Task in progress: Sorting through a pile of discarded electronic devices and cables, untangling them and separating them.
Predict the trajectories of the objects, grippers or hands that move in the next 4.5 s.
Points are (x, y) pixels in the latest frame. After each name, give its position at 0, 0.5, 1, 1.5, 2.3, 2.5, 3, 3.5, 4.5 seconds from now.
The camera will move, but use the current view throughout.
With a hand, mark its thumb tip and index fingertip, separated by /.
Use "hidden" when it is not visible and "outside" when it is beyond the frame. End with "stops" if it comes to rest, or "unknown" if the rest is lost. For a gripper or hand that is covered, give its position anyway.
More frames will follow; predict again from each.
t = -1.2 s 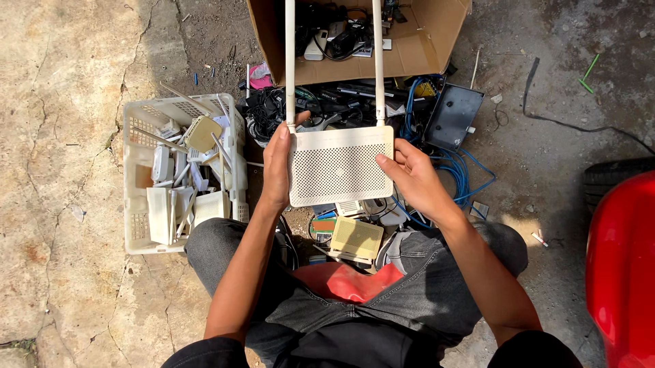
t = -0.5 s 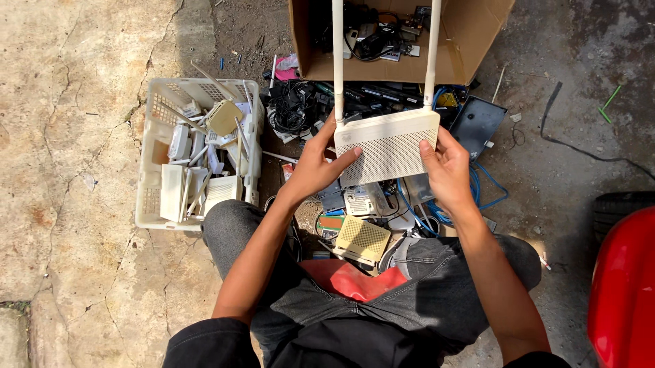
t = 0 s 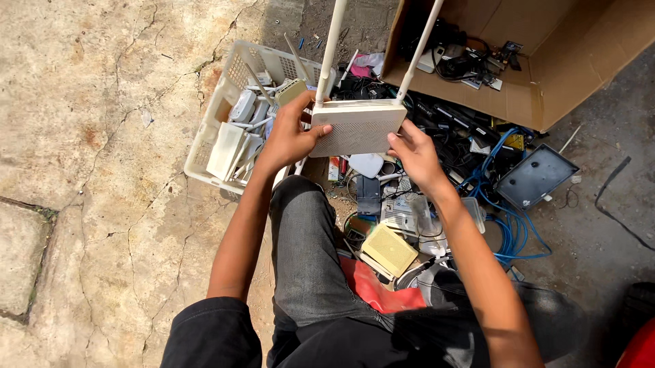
cream perforated router with two antennas: (355, 129) (267, 148) (264, 164) (267, 153) (274, 155) stops
small white rounded router with two antennas: (366, 164) (366, 164) (366, 164) (366, 164) (366, 164) (366, 164) (366, 164) (372, 154) (446, 126)
thin black cable: hidden hidden hidden hidden (416, 189) (416, 191) (403, 187) (392, 184) hidden
left hand: (332, 128)/(328, 100) (248, 159)/(236, 145) (241, 171)/(230, 173) (258, 151)/(258, 150) (417, 199)/(413, 191) (413, 203)/(407, 197) (382, 174)/(366, 155) (387, 167)/(363, 138) (478, 147)/(434, 104)
right hand: (390, 136)/(393, 113) (272, 137)/(282, 120) (265, 153)/(271, 137) (308, 144)/(308, 137) (429, 181)/(425, 178) (430, 180)/(427, 178) (413, 184)/(411, 182) (400, 185)/(397, 183) (480, 150)/(473, 141)

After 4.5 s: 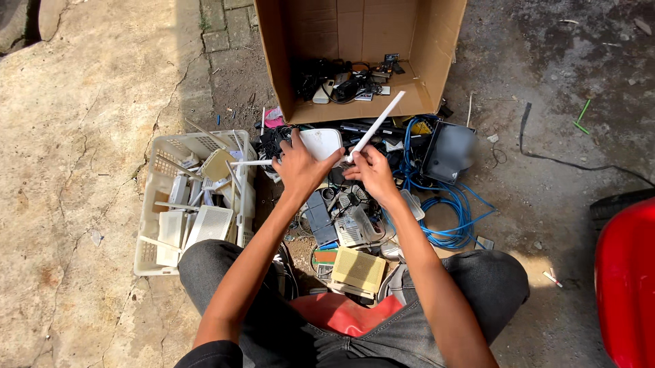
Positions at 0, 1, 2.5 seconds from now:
small white rounded router with two antennas: (321, 144) (346, 164) (345, 158)
left hand: (343, 151)/(296, 132) (335, 192)/(319, 150) (300, 143)/(296, 140)
right hand: (356, 152)/(350, 147) (379, 138)/(391, 131) (392, 134)/(397, 139)

